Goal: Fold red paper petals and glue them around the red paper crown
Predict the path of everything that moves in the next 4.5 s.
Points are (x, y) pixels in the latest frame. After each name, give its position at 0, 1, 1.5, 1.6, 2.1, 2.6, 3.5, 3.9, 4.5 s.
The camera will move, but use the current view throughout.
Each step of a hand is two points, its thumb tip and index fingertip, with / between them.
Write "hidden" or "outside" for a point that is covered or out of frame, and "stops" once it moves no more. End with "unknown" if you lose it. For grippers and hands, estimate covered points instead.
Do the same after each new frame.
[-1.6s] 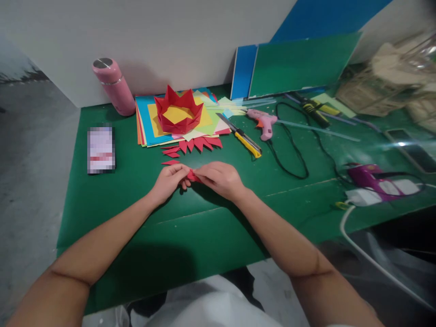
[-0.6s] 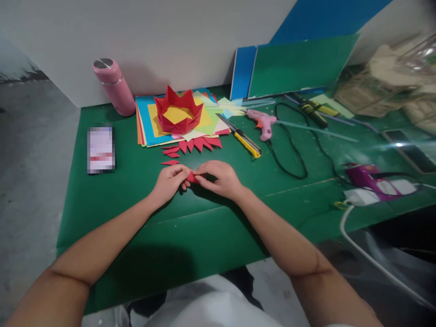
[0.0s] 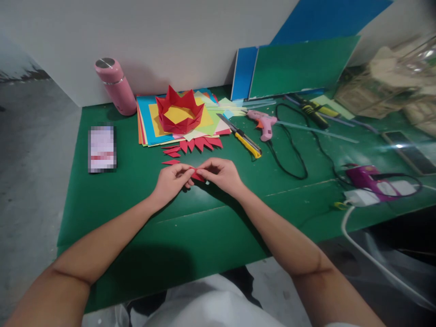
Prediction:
small red paper petal: (197, 176) (196, 175) (197, 177) (199, 176) (195, 168) (197, 167) (199, 167) (200, 167) (202, 168)
right hand: (196, 172)/(198, 173) (198, 172)/(200, 175) (198, 171)/(198, 172) (199, 169)/(198, 167) (203, 168)/(198, 169) (197, 175)/(196, 174) (196, 174)/(202, 171) (197, 174)/(208, 165) (197, 173)/(202, 163)

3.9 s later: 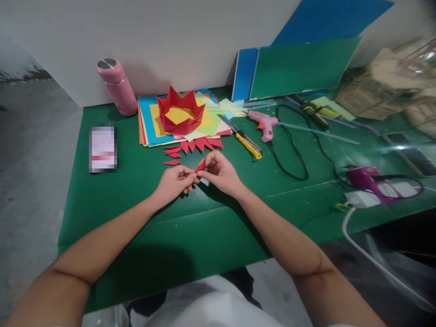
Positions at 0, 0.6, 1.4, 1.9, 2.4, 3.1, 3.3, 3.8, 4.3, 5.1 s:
small red paper petal: (200, 167) (203, 169) (203, 168) (203, 168) (198, 169) (195, 172) stops
right hand: (197, 174)/(208, 165) (198, 174)/(203, 164) (200, 169)/(209, 161) (199, 173)/(209, 162) (199, 175)/(201, 159) (196, 171)/(199, 170) (196, 171)/(198, 172) (195, 173)/(196, 172) (196, 173)/(198, 174) (196, 174)/(194, 177)

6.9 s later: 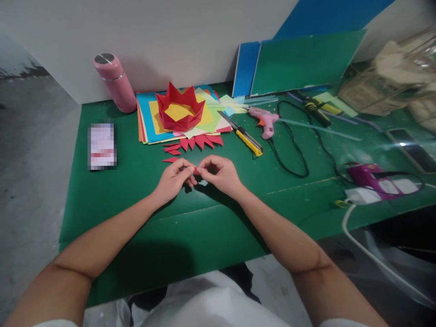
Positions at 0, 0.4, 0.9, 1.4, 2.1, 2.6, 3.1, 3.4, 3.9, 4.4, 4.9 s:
right hand: (196, 169)/(200, 172) (199, 170)/(202, 172) (198, 171)/(201, 173) (197, 172)/(200, 174) (198, 170)/(194, 168) (197, 172)/(194, 173) (199, 168)/(201, 170) (198, 168)/(200, 168) (198, 170)/(203, 168) (197, 171)/(208, 161) (198, 171)/(207, 162)

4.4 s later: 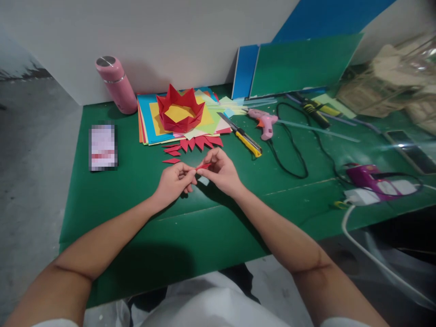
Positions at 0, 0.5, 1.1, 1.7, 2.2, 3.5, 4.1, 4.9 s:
right hand: (197, 171)/(208, 162) (197, 171)/(207, 162) (204, 160)/(199, 155) (197, 170)/(196, 162) (196, 170)/(195, 164) (197, 169)/(196, 167) (196, 168)/(194, 167) (199, 163)/(199, 162)

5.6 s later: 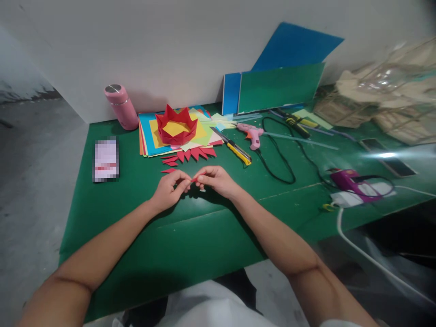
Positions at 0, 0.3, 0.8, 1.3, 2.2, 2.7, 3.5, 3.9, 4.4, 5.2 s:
pink hot glue gun: (252, 133) (252, 133) (253, 131) (252, 133) (263, 122) (268, 120) (258, 124) (256, 124) (249, 129) (258, 134)
red paper crown: (176, 127) (176, 127) (176, 127) (176, 127) (176, 127) (176, 127) (176, 127) (176, 127) (178, 127) (183, 147)
bunch of large red paper petals: (198, 153) (198, 153) (198, 153) (198, 153) (207, 154) (218, 157) (242, 179) stops
bunch of small red paper petals: (170, 163) (170, 163) (182, 179) (184, 183) (185, 184) (185, 184) (185, 184) (207, 187) (203, 198) (206, 197)
left hand: (190, 179)/(189, 183) (177, 167)/(174, 153) (190, 178)/(186, 161) (192, 183)/(190, 171) (200, 164)/(207, 150) (230, 174)/(228, 160) (205, 169)/(213, 157) (212, 199)/(211, 180) (175, 141)/(176, 127) (209, 207)/(195, 199)
right hand: (195, 178)/(193, 180) (189, 184)/(184, 174) (244, 144)/(244, 137) (249, 142)/(257, 135) (265, 137)/(271, 133) (266, 137)/(275, 133) (258, 137)/(269, 132) (255, 140)/(266, 131) (247, 147)/(246, 141) (248, 148)/(248, 148)

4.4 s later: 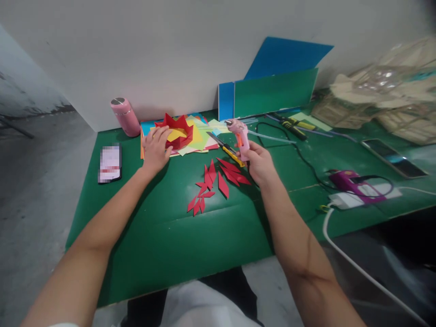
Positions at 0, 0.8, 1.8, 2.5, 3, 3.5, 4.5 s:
pink hot glue gun: (240, 133) (246, 136) (225, 157) (219, 162) (221, 161) stops
red paper crown: (175, 133) (180, 151) stops
small red paper petal: (191, 204) (193, 202) (185, 172) (181, 175) stops
left hand: (173, 146)/(174, 132) (203, 207)/(191, 199) (184, 173)/(182, 171) (187, 177)/(181, 173) (187, 177)/(181, 173) stops
right hand: (240, 150)/(239, 144) (239, 149)/(240, 150) (217, 168)/(227, 172) (214, 172)/(224, 175) (215, 172)/(227, 174) (215, 171)/(230, 171) (220, 169)/(226, 168)

